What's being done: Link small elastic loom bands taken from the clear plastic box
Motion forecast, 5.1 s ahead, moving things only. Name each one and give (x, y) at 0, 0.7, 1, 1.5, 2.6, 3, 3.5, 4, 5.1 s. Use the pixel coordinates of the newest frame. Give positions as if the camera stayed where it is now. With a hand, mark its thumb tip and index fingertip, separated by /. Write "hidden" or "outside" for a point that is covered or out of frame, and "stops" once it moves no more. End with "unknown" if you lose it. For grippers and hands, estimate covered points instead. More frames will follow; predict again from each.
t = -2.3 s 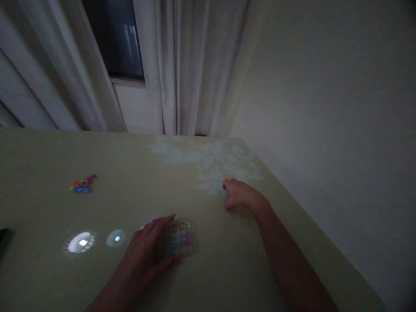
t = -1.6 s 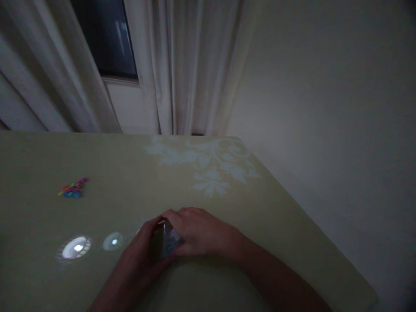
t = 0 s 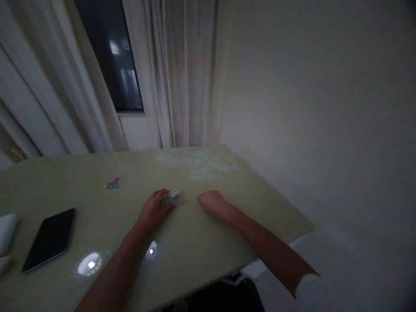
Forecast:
clear plastic compartment box: (172, 198) (187, 207) (188, 208) (189, 206) (188, 205) (209, 186) (224, 179) (224, 179) (186, 205)
clear lid with white label: (174, 194) (188, 203) (189, 206) (190, 204) (190, 202) (210, 182) (225, 177) (225, 177) (187, 201)
pile of pastel loom bands: (173, 200) (187, 208) hidden hidden hidden (208, 187) (224, 181) (224, 181) (186, 208)
left hand: (173, 203)/(170, 193) (183, 213)/(184, 199) (186, 215)/(189, 201) (184, 214)/(186, 199) (181, 209)/(184, 204) (179, 208)/(180, 211) (197, 210)/(198, 208) (209, 216)/(211, 208) (184, 212)/(181, 195)

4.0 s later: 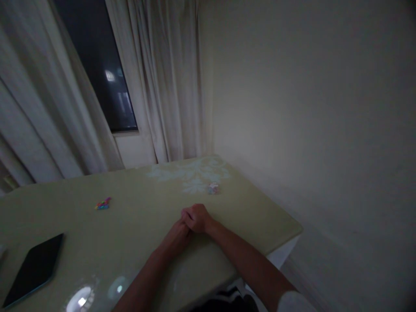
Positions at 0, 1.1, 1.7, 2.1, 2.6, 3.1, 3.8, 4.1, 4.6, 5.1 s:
clear plastic compartment box: (213, 189) (176, 219) (178, 219) (175, 218) (169, 213) (178, 214) (154, 208) (161, 204) (157, 214) (157, 210)
clear lid with white label: (214, 186) (177, 214) (180, 211) (191, 196) (205, 193) (213, 196) stops
pile of pastel loom bands: (213, 191) (177, 222) (179, 221) (177, 218) (170, 213) (170, 216) (170, 221) (174, 222) (180, 222) (180, 226)
left hand: (200, 229)/(203, 220) (175, 226)/(172, 209) (178, 226)/(174, 208) (176, 223)/(172, 206) (166, 216)/(170, 199) (167, 217)/(180, 202) (161, 208)/(149, 198) (164, 206)/(155, 197) (158, 219)/(151, 208) (178, 249)/(180, 250)
right hand: (182, 216)/(185, 222) (183, 228)/(178, 211) (183, 229)/(181, 204) (192, 195)/(193, 193) (200, 197)/(201, 190) (177, 223)/(180, 207) (161, 233)/(168, 216) (166, 227)/(167, 223) (178, 233)/(179, 211) (179, 228)/(177, 225)

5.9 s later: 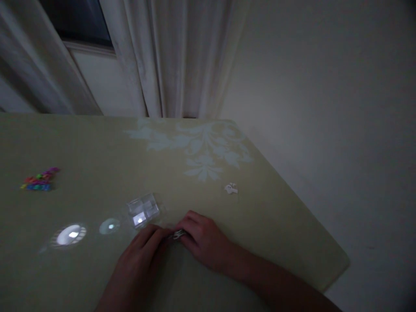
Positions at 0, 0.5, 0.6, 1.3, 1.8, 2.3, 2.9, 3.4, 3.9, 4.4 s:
clear plastic compartment box: (144, 210) (144, 210) (144, 210) (144, 210) (144, 210) (144, 210) (144, 210) (144, 210) (144, 213) (164, 221)
pile of pastel loom bands: (178, 235) (180, 237) (180, 238) (173, 240) (174, 249) (168, 243) (177, 240) (168, 238) (177, 244) (177, 244)
left hand: (169, 240)/(174, 235) (162, 236)/(170, 228) (165, 245)/(170, 229) (165, 236)/(172, 234) (153, 245)/(165, 228) (168, 237)/(174, 235) (163, 244)/(167, 223) (164, 235)/(171, 231) (144, 222)/(146, 209) (160, 233)/(162, 214)
right hand: (177, 237)/(174, 236) (189, 225)/(177, 216) (188, 239)/(177, 221) (176, 236)/(176, 234) (188, 246)/(178, 213) (172, 235)/(170, 227) (182, 249)/(174, 217) (169, 234)/(169, 228) (192, 210)/(185, 207) (190, 225)/(186, 224)

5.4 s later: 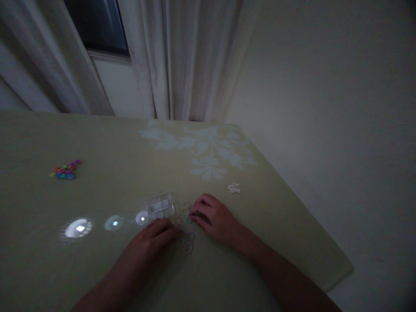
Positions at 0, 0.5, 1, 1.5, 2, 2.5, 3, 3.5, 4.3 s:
bunch of light blue loom bands: hidden hidden (178, 226) (178, 231) (181, 235) (177, 235) (176, 238) (177, 239) hidden
left hand: (168, 236)/(183, 236) (168, 233)/(183, 225) (167, 231)/(175, 224) (168, 233)/(176, 231) (172, 235)/(181, 233) (171, 235)/(177, 234) (170, 236)/(176, 235) (172, 236)/(180, 236) (176, 245)/(190, 238)
right hand: (191, 217)/(190, 217) (185, 228)/(184, 227) (185, 235)/(182, 228) (187, 233)/(184, 229) (187, 229)/(188, 225) (198, 225)/(196, 217) (204, 221)/(206, 220) (208, 220)/(207, 219) (193, 241)/(191, 239)

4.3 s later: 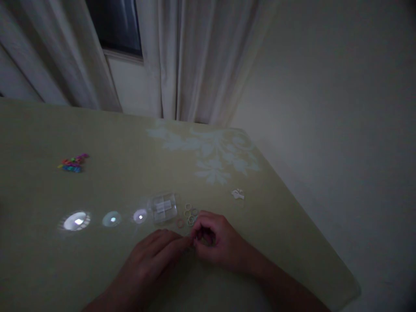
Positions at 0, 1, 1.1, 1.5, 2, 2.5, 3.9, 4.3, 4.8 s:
bunch of light blue loom bands: hidden (184, 250) (184, 249) (182, 248) (180, 245) (178, 238) (172, 233) (174, 236) (178, 248)
left hand: (177, 249)/(191, 242) (177, 250)/(186, 243) (178, 249)/(186, 244) (173, 245)/(185, 240) (173, 242)/(183, 243) (172, 238)/(179, 236) (171, 233)/(175, 228) (169, 235)/(179, 230) (171, 242)/(187, 243)
right hand: (194, 246)/(192, 243) (208, 214)/(206, 213) (210, 211)/(208, 210) (200, 223)/(198, 223) (204, 225)/(204, 224) (207, 220)/(205, 220) (195, 241)/(193, 236) (195, 230)/(195, 225) (192, 240)/(194, 240)

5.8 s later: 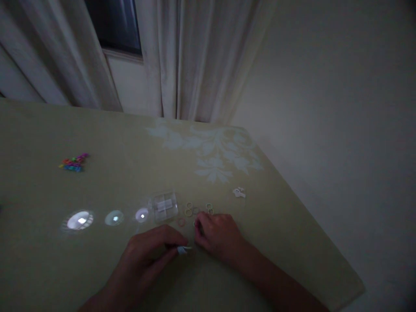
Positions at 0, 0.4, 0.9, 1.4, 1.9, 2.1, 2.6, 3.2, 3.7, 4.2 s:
bunch of light blue loom bands: (183, 250) (181, 245) (180, 243) (179, 242) (183, 248) (182, 246) (163, 209) (154, 185) (159, 198) (164, 198)
left hand: (176, 245)/(186, 246) (173, 241)/(185, 233) (175, 241)/(184, 240) (174, 238)/(181, 238) (176, 245)/(187, 243) (177, 245)/(185, 242) (157, 213)/(160, 210) (159, 186)/(157, 182) (162, 197)/(159, 192) (158, 200)/(158, 197)
right hand: (198, 227)/(198, 225) (192, 237)/(194, 237) (211, 204)/(211, 202) (215, 201)/(216, 203) (186, 243)/(191, 244) (187, 236)/(189, 237) (192, 215)/(192, 213) (198, 205)/(198, 204) (199, 202)/(199, 201) (203, 197)/(201, 196)

